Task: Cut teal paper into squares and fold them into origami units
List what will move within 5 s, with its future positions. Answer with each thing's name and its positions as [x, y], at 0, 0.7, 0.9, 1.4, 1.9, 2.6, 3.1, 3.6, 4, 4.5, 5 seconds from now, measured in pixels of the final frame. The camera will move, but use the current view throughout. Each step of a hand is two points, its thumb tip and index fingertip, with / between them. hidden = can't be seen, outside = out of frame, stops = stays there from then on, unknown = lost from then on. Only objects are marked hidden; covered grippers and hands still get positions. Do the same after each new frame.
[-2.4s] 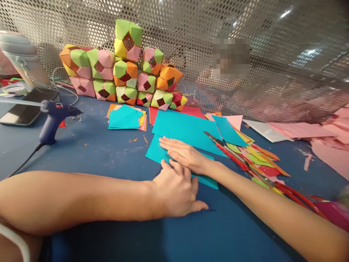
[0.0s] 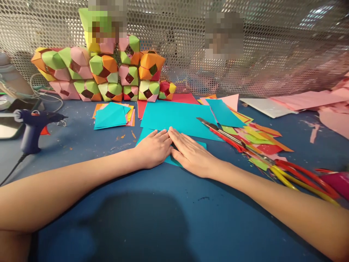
folded teal paper sheet: [171, 148] [174, 150] [177, 151] [179, 150] [176, 149] [175, 148] [177, 156] [176, 186] [185, 162] [188, 148] [189, 149]
left hand: [171, 148]/[174, 137] [172, 148]/[171, 135] [169, 148]/[163, 132] [173, 149]/[171, 132] [181, 156]/[177, 138] [175, 151]/[169, 135] [171, 147]/[166, 133] [171, 145]/[168, 135] [173, 143]/[181, 122] [178, 169]/[180, 168] [177, 165]/[187, 160]
right hand: [170, 151]/[165, 130] [177, 156]/[178, 136] [185, 157]/[186, 138] [187, 157]/[190, 136] [179, 160]/[178, 139] [187, 155]/[184, 139] [204, 150]/[198, 141] [211, 182]/[197, 187] [219, 177]/[203, 176] [203, 167]/[197, 167] [210, 155]/[207, 158]

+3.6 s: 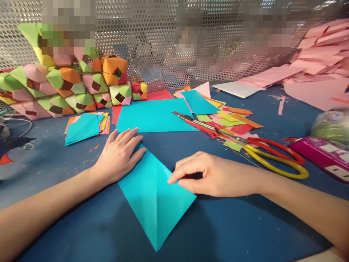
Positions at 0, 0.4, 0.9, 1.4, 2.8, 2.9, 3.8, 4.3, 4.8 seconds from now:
folded teal paper sheet: [153, 191] [153, 165] [158, 149] [159, 150] [153, 147] stops
red utility knife: [197, 125] [197, 125] [197, 125] [197, 125] [197, 125] [197, 125] [194, 122] [191, 113] [203, 130]
left hand: [144, 149]/[143, 139] [139, 148]/[143, 125] [149, 174]/[151, 173] [146, 170]/[153, 164] [149, 166]/[151, 163] [148, 164]/[147, 164] [149, 161]/[142, 142] [148, 160]/[141, 139] [145, 156]/[145, 134]
right hand: [182, 181]/[169, 188] [182, 176]/[167, 178] [171, 166]/[169, 167] [178, 152]/[178, 156] [173, 160]/[174, 164] [173, 160]/[175, 162] [197, 127]/[195, 125] [204, 118]/[198, 114] [211, 135]/[207, 130]

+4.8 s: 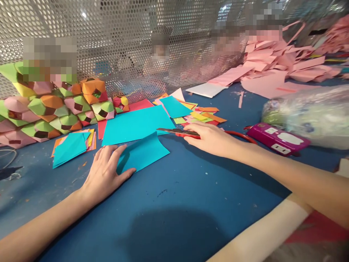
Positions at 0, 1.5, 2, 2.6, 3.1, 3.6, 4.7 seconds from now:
folded teal paper sheet: [136, 155] [138, 157] [137, 157] [132, 154] [137, 154] [141, 151] [145, 153]
red utility knife: [182, 133] [190, 131] [187, 133] [189, 144] [194, 146] [196, 146] [189, 130]
left hand: [131, 166]/[128, 146] [125, 157]/[125, 156] [126, 154]/[125, 155] [122, 148]/[120, 147] [132, 172]/[144, 161] [161, 177]/[172, 158] [169, 180]/[173, 162]
right hand: [186, 137]/[183, 133] [196, 134]/[191, 128] [193, 133]/[188, 131] [194, 144]/[186, 143] [199, 148]/[189, 149] [202, 146]/[190, 148] [194, 137]/[185, 134]

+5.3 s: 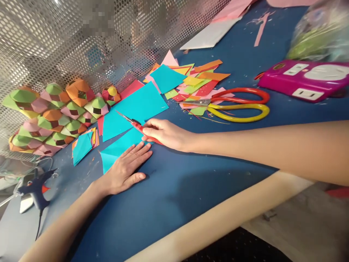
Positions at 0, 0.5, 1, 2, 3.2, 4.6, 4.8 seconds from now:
folded teal paper sheet: [123, 149] [126, 151] [133, 144] stops
red utility knife: [139, 127] [138, 131] [149, 103] [174, 117] [183, 131] [183, 134] [183, 136]
left hand: [146, 177]/[154, 152] [108, 206]/[114, 179] [132, 150]/[125, 135] [126, 144]/[126, 140] [131, 155]/[139, 142] stops
right hand: [142, 130]/[143, 135] [143, 134]/[143, 137] [155, 109]/[155, 112] [183, 117]/[177, 114] [191, 129]/[179, 131] [192, 135]/[178, 132] [192, 136]/[179, 136]

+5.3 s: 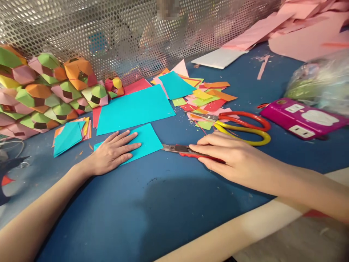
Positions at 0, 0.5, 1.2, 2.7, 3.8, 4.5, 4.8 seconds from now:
red utility knife: [191, 153] [190, 156] [187, 159] [174, 164] [164, 171] [156, 175] [152, 177]
right hand: [203, 155]/[187, 149] [202, 160]/[186, 155] [198, 163]/[181, 157] [188, 168]/[171, 161] [175, 175]/[158, 167] [166, 179]/[151, 171] [161, 181]/[146, 173]

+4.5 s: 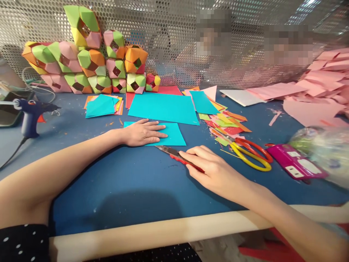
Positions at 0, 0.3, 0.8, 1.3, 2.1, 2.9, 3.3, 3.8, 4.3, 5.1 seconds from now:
red utility knife: [180, 158] [177, 158] [169, 159] [169, 160] [162, 159] [154, 161] [154, 162] [147, 161] [140, 161] [142, 176]
left hand: [158, 141]/[166, 137] [158, 142]/[167, 138] [159, 142]/[168, 136] [154, 138]/[160, 137] [152, 140]/[161, 136] [152, 141]/[161, 137] [152, 141]/[162, 137] [152, 142]/[162, 137] [152, 142]/[161, 138] [152, 131]/[156, 127]
right hand: [189, 164]/[176, 154] [184, 164]/[172, 155] [179, 165]/[166, 155] [177, 165]/[165, 155] [169, 165]/[159, 154] [159, 165]/[150, 156] [162, 167]/[151, 160] [155, 166]/[145, 159] [150, 168]/[139, 160] [162, 142]/[160, 142]

